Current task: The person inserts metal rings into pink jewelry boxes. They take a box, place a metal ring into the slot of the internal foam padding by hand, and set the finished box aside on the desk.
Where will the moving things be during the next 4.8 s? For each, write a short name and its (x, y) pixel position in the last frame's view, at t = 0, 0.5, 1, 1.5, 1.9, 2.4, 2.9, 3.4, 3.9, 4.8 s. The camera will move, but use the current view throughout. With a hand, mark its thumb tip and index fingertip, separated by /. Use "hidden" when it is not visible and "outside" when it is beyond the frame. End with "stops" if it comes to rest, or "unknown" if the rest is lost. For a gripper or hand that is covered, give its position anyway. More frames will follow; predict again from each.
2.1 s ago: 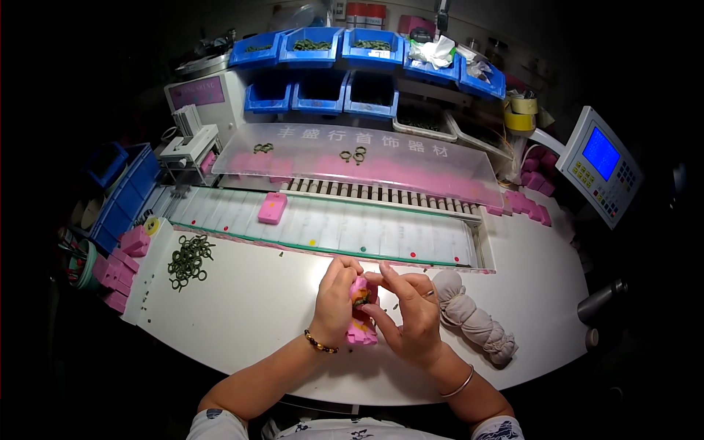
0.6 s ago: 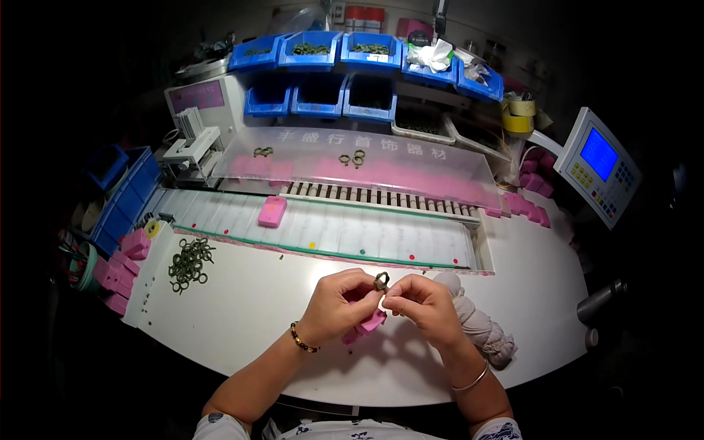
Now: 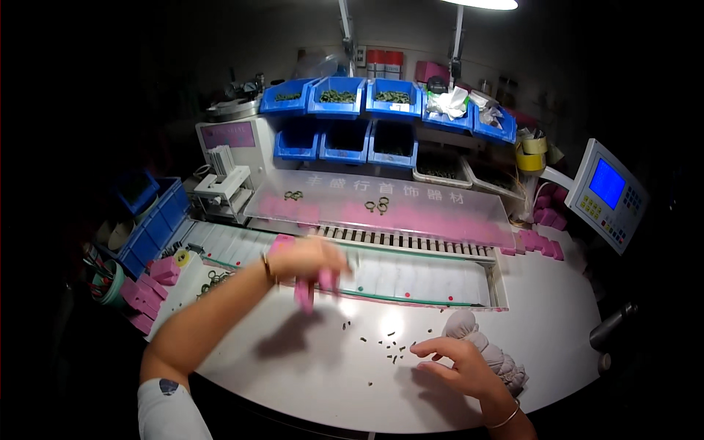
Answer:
pink rubber mold: (313, 286) (398, 289) (396, 328) (380, 339) (390, 349) (378, 342) (359, 334) (356, 324) (393, 336) (300, 247)
gray cloth powder pouch: (487, 354) (487, 354) (487, 354) (476, 347) (440, 347) (411, 354) (403, 372) (456, 341) (480, 357) (480, 357)
left hand: (345, 265)/(341, 271) (414, 253)/(417, 268) (388, 295)/(416, 315) (372, 295)/(406, 318) (379, 292)/(410, 313) (366, 296)/(400, 309) (344, 312)/(366, 292) (344, 301)/(357, 311) (376, 337)/(367, 320) (315, 258)/(304, 241)
right hand: (422, 366)/(415, 350) (435, 351)/(442, 327) (409, 357)/(398, 344) (466, 355)/(464, 318) (435, 355)/(420, 331) (410, 368)/(387, 351) (408, 389)/(383, 368) (459, 353)/(450, 327) (396, 343)/(407, 329) (539, 295)/(555, 283)

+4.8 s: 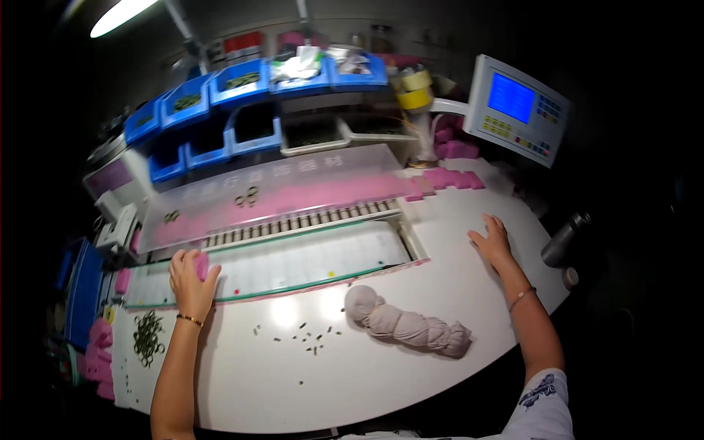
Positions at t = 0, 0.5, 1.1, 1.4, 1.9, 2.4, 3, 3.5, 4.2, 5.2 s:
pink rubber mold: (475, 180) (475, 180) (470, 180) (463, 176) hidden hidden (409, 277) (388, 261) (288, 325) (277, 358)
pink rubber mold: (462, 180) (462, 180) (462, 180) (456, 177) (470, 191) (469, 237) (390, 285) (370, 293) stops
pink rubber mold: (449, 177) (449, 177) (449, 177) (448, 176) (463, 194) (458, 242) (364, 285) (339, 292) stops
pink rubber mold: (437, 179) (437, 179) (437, 179) (440, 180) (457, 203) (450, 252) (344, 295) (321, 298) stops
pale pink rubber mold: (424, 186) (424, 186) (424, 186) (431, 189) (454, 215) (440, 266) (320, 308) (292, 314) stops
pink rubber mold: (409, 189) (409, 189) (409, 189) (416, 188) (443, 219) (424, 267) (291, 310) (276, 312) stops
pink rubber mold: hidden (372, 189) (387, 206) (393, 214) (402, 226) (366, 274) (295, 303) (229, 326) stops
left hand: (219, 270)/(203, 257) (360, 250)/(348, 222) (416, 198)/(403, 175) (419, 197)/(411, 176) (445, 232)/(430, 211) (424, 287)/(407, 254) (298, 326)/(281, 289) (309, 303)/(305, 274) (315, 347)/(309, 284) (282, 307)/(295, 313)
right hand: (470, 233)/(485, 216) (463, 206)/(485, 191) (460, 182)/(476, 169) (453, 178)/(457, 167) (464, 192)/(466, 188) (461, 240)/(467, 230) (404, 292)/(408, 248) (398, 284)/(396, 223) (309, 338)/(301, 302) (293, 361)/(285, 302)

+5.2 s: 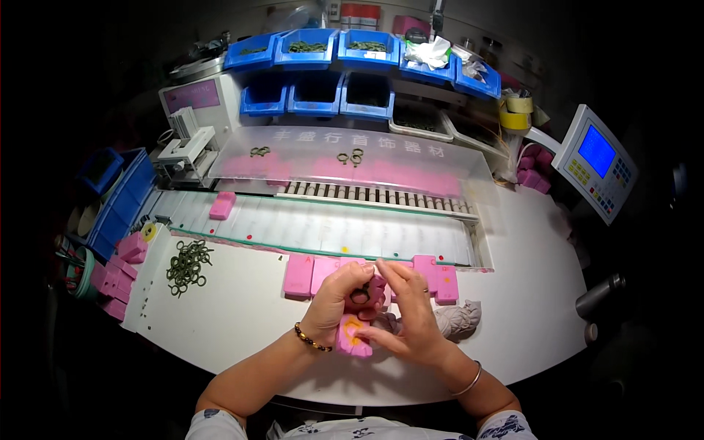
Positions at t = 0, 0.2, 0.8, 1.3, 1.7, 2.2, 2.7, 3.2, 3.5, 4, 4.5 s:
pink rubber mold: (359, 319) (356, 318) (363, 321) (365, 335) (368, 332) (322, 299) (333, 96) (337, 278) (330, 307) (361, 318) (331, 279)
gray cloth powder pouch: (429, 323) (429, 323) (429, 323) (429, 323) (429, 323) (429, 323) (419, 330) (415, 330) (455, 284) (409, 337) (501, 300)
dark green ring: (360, 295) (355, 300) (363, 314) (399, 284) (389, 285) (346, 254) hidden hidden hidden hidden hidden
left hand: (368, 270)/(376, 280) (359, 267)/(358, 283) (361, 271)/(350, 273) (388, 298)/(397, 296) (385, 300)/(390, 293) (341, 259)/(342, 262) (344, 62)/(343, 79) (338, 230)/(337, 248) (326, 268)/(340, 272) (356, 268)/(358, 265) (324, 247)/(341, 258)
right hand: (360, 328)/(379, 266) (368, 317)/(376, 277) (372, 319)/(376, 310) (404, 305)/(402, 298) (396, 305)/(400, 297) (397, 304)/(396, 296) (376, 331)/(376, 310) (408, 345)/(385, 315) (443, 318)/(441, 273) (399, 348)/(377, 330) (496, 300)/(492, 273)

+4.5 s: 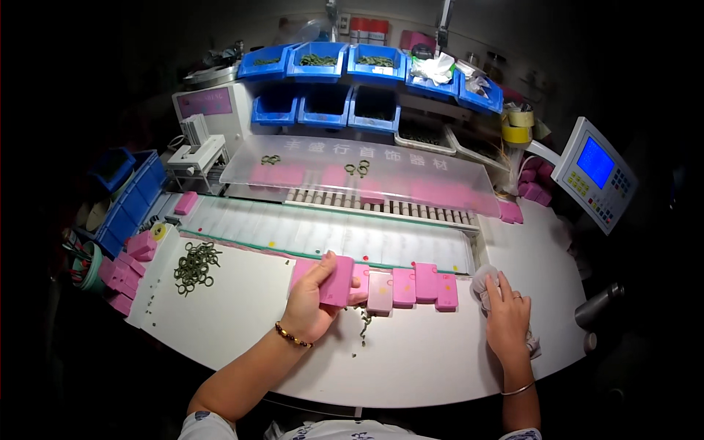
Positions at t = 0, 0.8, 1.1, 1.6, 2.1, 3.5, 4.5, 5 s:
pink rubber mold: (336, 280) (389, 299) (371, 286) (278, 216) (191, 202) stops
pink rubber mold: (445, 291) (445, 291) (445, 291) (444, 290) (446, 274) (389, 304) (354, 289) (369, 322)
dark green ring: hidden hidden hidden hidden hidden hidden (378, 291) (393, 281)
left hand: (329, 252)/(344, 264) (373, 316)/(361, 288) (369, 309)/(361, 288) (280, 226)/(268, 217) (392, 269)/(403, 265) (389, 279)/(386, 273) (338, 244)/(356, 264) (386, 292)/(391, 290)
right hand: (493, 307)/(489, 281) (391, 315)/(399, 299) (377, 306)/(379, 284) (445, 309)/(453, 258) (436, 301)/(457, 239) (390, 303)/(382, 274) (386, 303)/(393, 297) (397, 299)/(399, 297)

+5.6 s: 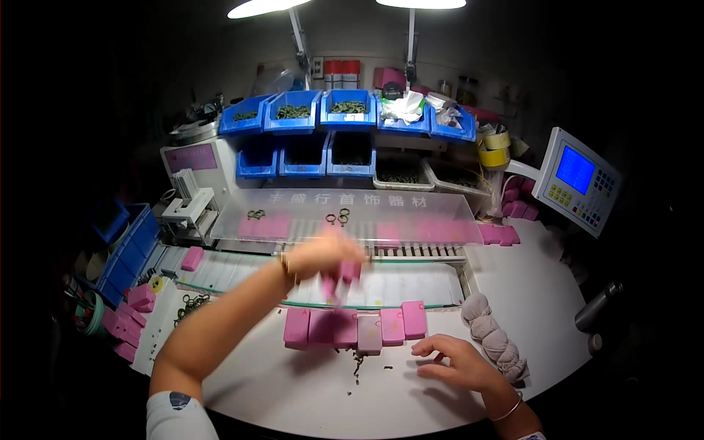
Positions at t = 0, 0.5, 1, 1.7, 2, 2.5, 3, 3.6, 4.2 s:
pink rubber mold: (339, 279) (382, 285) (371, 351) (362, 372) (323, 325) (362, 344) (379, 332) (278, 280) (264, 271)
gray cloth powder pouch: (494, 339) (484, 329) (483, 309) (411, 374) (478, 339) (492, 337) stops
left hand: (367, 257)/(364, 267) (384, 245)/(395, 261) (357, 309)/(382, 318) (357, 320)/(372, 317) (307, 288)/(335, 307) (358, 330)/(360, 322) (368, 348)/(347, 329) (272, 282)/(265, 271) (272, 280)/(259, 268)
right hand: (421, 369)/(417, 352) (472, 345)/(476, 317) (484, 323)/(486, 281) (395, 392)/(372, 376) (462, 345)/(449, 321) (398, 359)/(400, 317) (392, 338)/(400, 322) (413, 327)/(418, 300) (399, 347)/(402, 305)

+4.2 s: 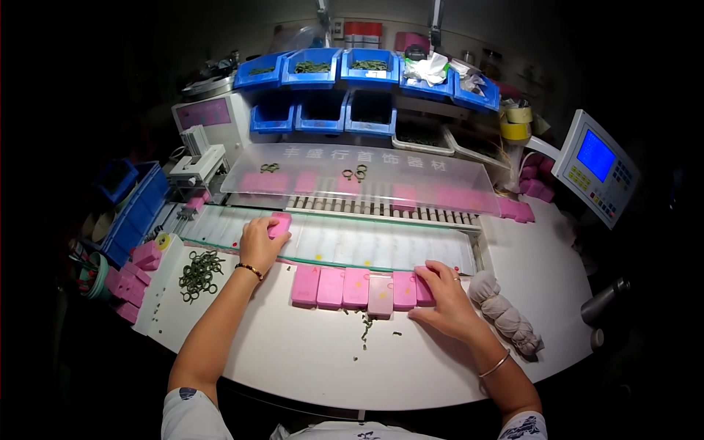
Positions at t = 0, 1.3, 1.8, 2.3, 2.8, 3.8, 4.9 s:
pink rubber mold: (425, 287) (426, 293) (402, 293) (383, 302) (384, 291) (370, 316) (374, 337)
dark green ring: hidden hidden hidden hidden hidden (375, 301) (406, 290)
left hand: (287, 237)/(274, 225) (369, 269)/(356, 240) (389, 285)/(405, 276) (384, 332)/(403, 277) (390, 313)/(393, 271) (372, 273)/(387, 288) (390, 297)/(398, 303)
right hand: (412, 315)/(419, 271) (424, 312)/(427, 269) (405, 319)/(419, 262) (379, 321)/(394, 293) (395, 297)/(395, 278) (376, 324)/(394, 272) (409, 308)/(418, 308)

